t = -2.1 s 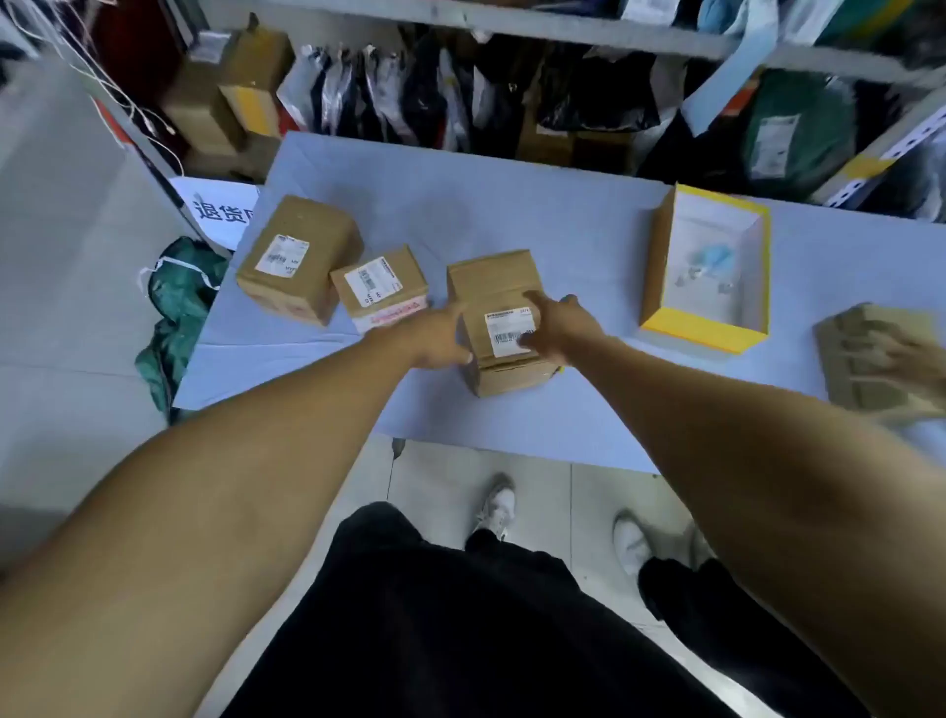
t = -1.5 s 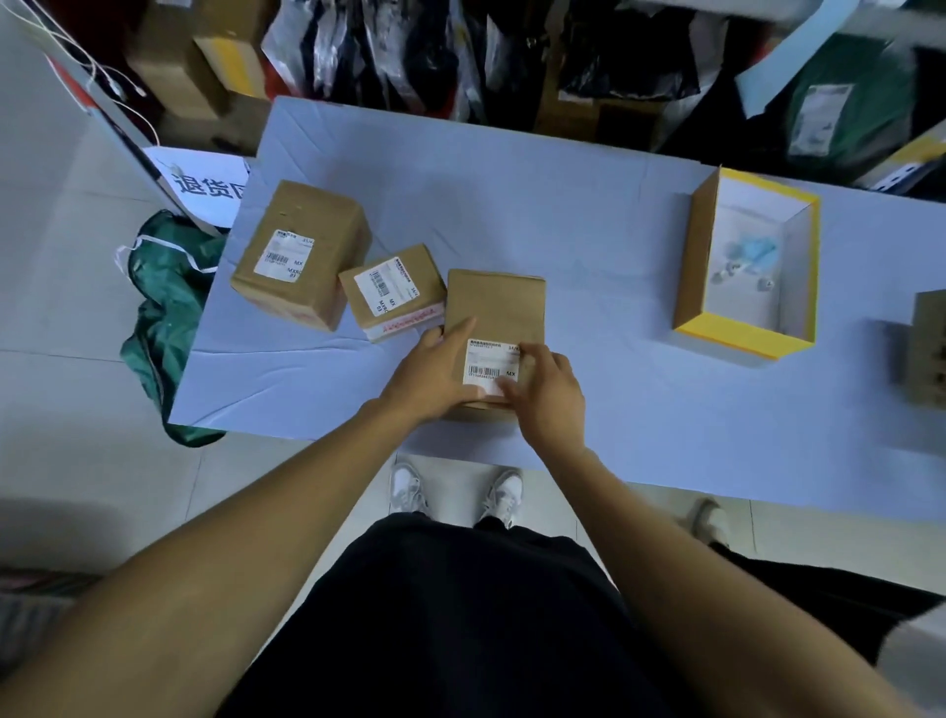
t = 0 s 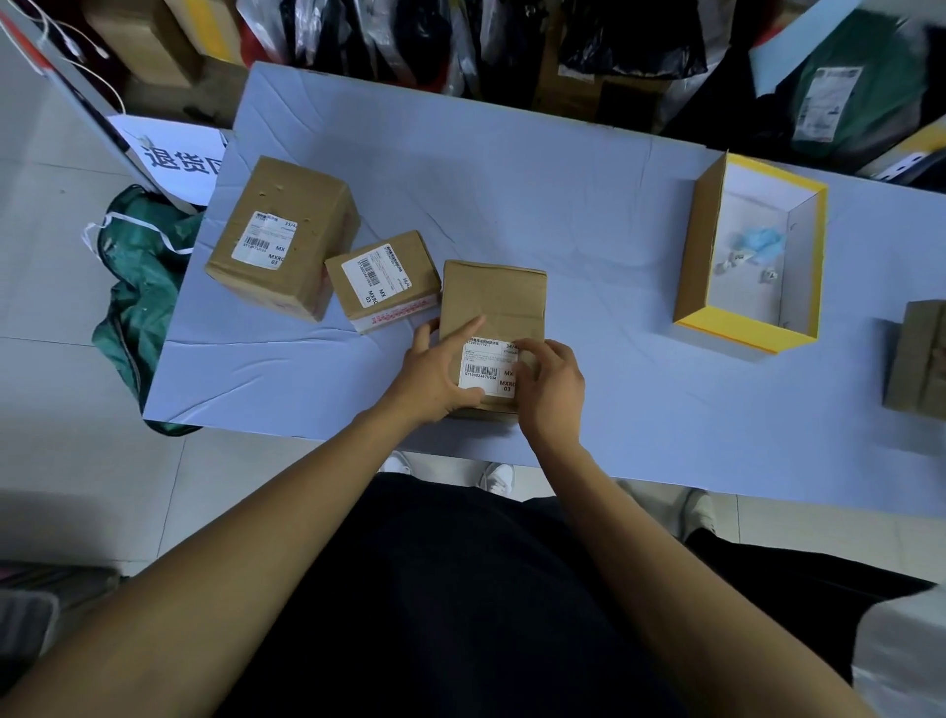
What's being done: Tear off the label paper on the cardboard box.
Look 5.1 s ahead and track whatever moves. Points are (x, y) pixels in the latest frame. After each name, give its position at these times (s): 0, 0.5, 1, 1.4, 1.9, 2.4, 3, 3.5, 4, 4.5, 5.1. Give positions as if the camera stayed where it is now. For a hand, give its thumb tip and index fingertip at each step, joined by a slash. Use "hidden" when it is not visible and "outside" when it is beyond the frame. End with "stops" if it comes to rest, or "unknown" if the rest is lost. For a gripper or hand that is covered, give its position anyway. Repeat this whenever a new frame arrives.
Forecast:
right hand: (526, 368)/(515, 347) (533, 358)/(517, 349) (519, 352)/(515, 345) (512, 355)/(506, 354) (519, 359)/(513, 350) (519, 364)/(514, 345) (522, 365)/(516, 346) (525, 359)/(514, 351) (519, 364)/(512, 346) (517, 355)/(513, 342) (517, 345)/(507, 348)

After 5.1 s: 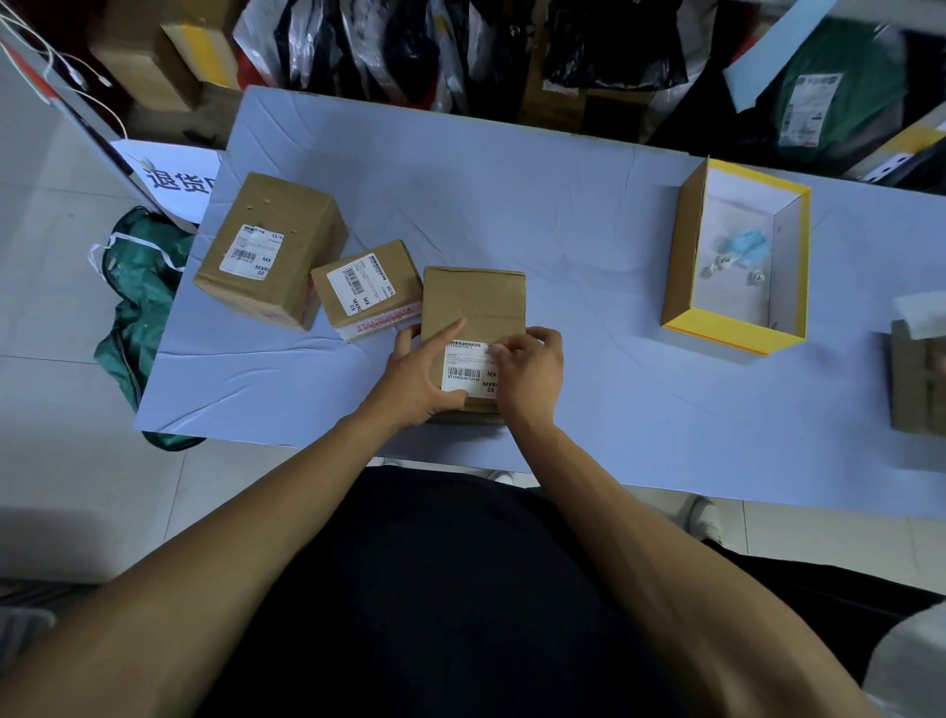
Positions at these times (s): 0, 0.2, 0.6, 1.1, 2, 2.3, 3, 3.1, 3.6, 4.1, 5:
left hand: (464, 396)/(460, 316) (465, 395)/(461, 315) (469, 399)/(463, 312) (471, 415)/(464, 309) stops

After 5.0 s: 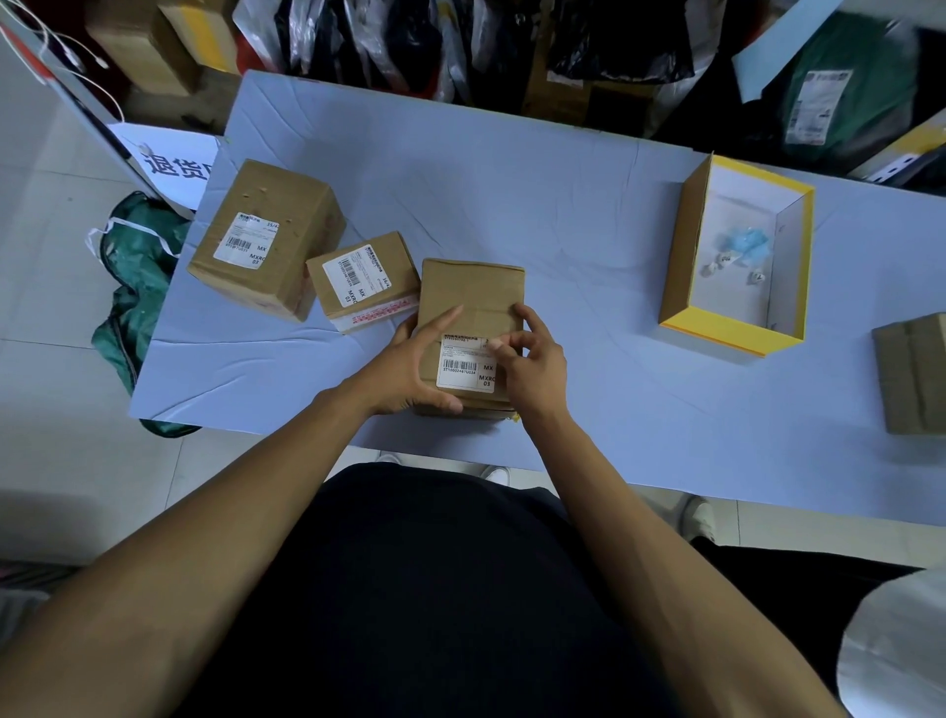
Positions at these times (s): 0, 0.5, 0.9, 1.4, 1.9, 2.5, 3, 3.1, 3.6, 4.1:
right hand: (494, 342)/(497, 333) (493, 345)/(498, 336) (497, 342)/(508, 325) (493, 340)/(514, 305) (496, 342)/(505, 325) (496, 344)/(506, 331) (496, 345)/(496, 340) (495, 344)/(498, 335) (494, 344)/(490, 354) (496, 343)/(490, 350)

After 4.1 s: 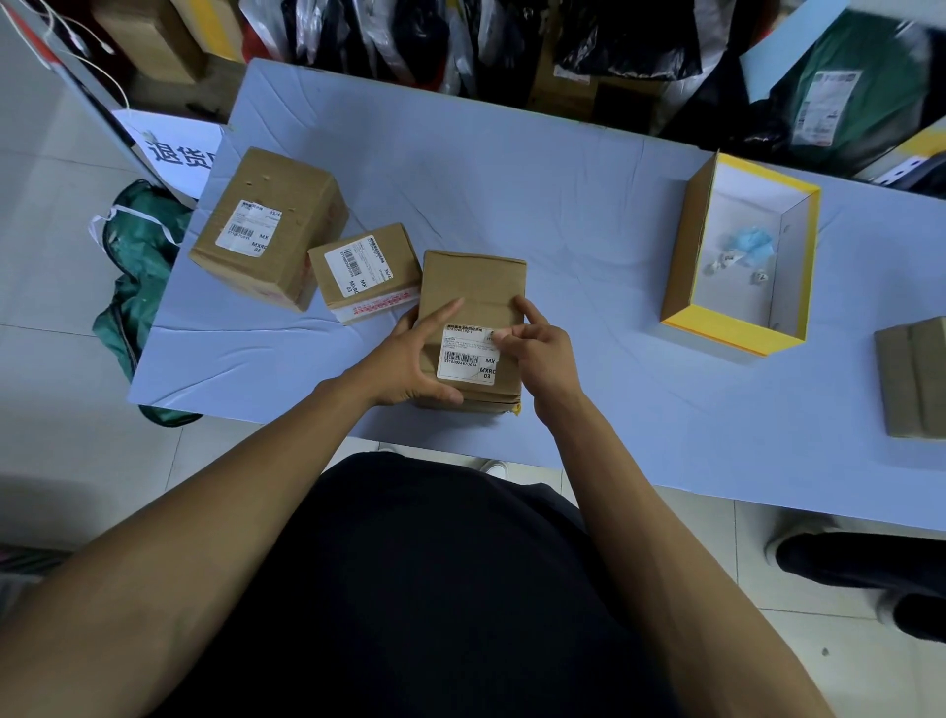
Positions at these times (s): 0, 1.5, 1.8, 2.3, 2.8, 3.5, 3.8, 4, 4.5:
brown cardboard box: (471, 330) (470, 332) (481, 349) (484, 339) (500, 330) (491, 372) stops
white barcode label: (469, 354) (498, 306) (498, 297) (487, 253) (505, 236) (493, 249) (500, 260) stops
small triangular label scrap: hidden (484, 376) (477, 394) (468, 376) (456, 333) (462, 319) stops
left hand: (462, 400)/(459, 297) (462, 372)/(458, 277) (451, 387)/(468, 315) (458, 354)/(475, 312) (436, 371)/(462, 306) (448, 335)/(451, 308) stops
right hand: (496, 336)/(490, 343) (534, 295)/(529, 314) (536, 290)/(533, 299) (468, 380)/(499, 276) (481, 346)/(511, 240) (463, 364)/(509, 271) (460, 361)/(516, 278) stops

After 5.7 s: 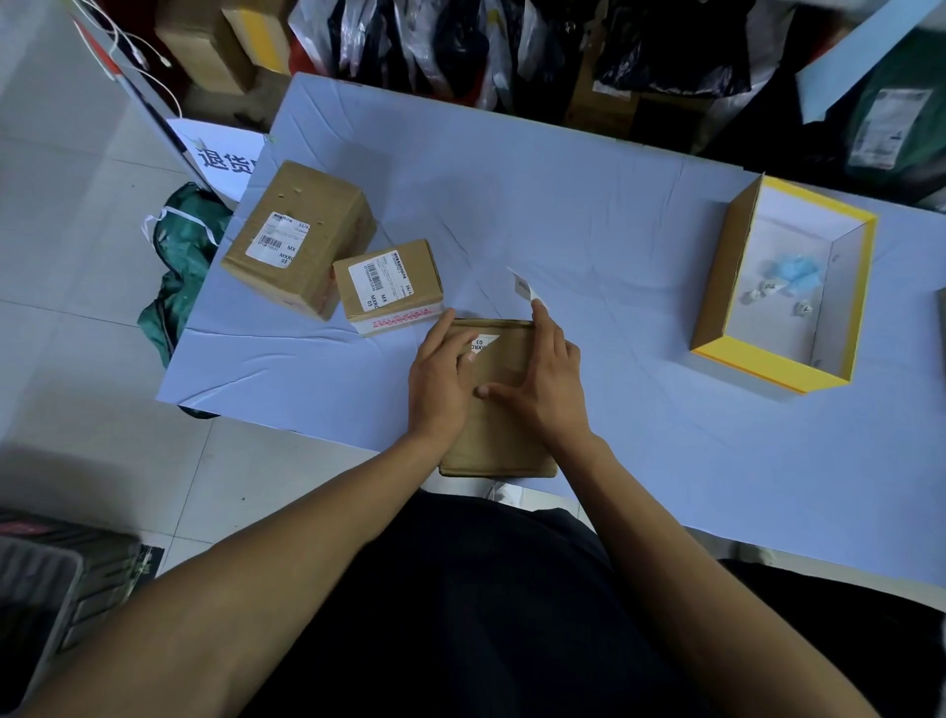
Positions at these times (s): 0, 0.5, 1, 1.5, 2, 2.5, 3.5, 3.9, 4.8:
left hand: (465, 350)/(473, 330) (458, 351)/(468, 337) (463, 350)/(473, 331) (463, 351)/(472, 331) (465, 351)/(470, 328) (465, 353)/(472, 333) (465, 351)/(480, 341) (468, 350)/(478, 328) (478, 334)/(475, 338)

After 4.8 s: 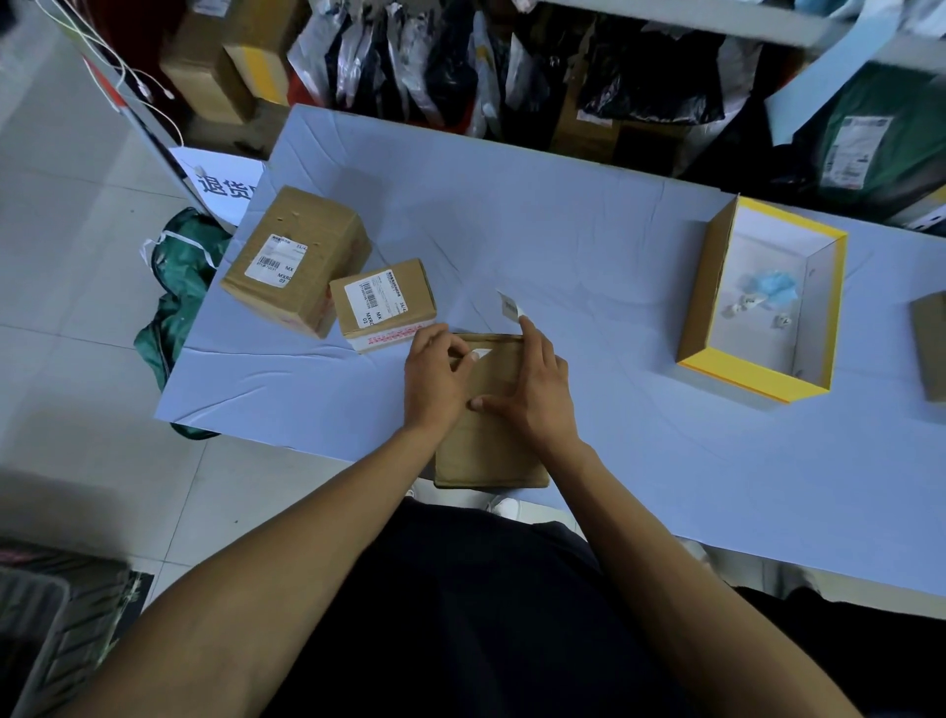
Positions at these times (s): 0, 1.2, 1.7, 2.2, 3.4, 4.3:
brown cardboard box: (489, 412) (489, 412) (478, 405) (479, 405) (488, 388) (489, 388)
white barcode label: (510, 308) (509, 312) (514, 288) (505, 285) (509, 276) (527, 270)
small triangular label scrap: (479, 354) (472, 354) (425, 345) hidden hidden hidden
left hand: (470, 350)/(466, 353) (462, 351)/(465, 357) (455, 347)/(438, 293) (467, 339)/(437, 281) (492, 411)/(476, 282) (498, 321)/(476, 270)
right hand: (465, 395)/(525, 319) (467, 398)/(526, 319) (467, 379)/(532, 303) (488, 330)/(521, 290) (472, 402)/(530, 295) (507, 311)/(544, 272)

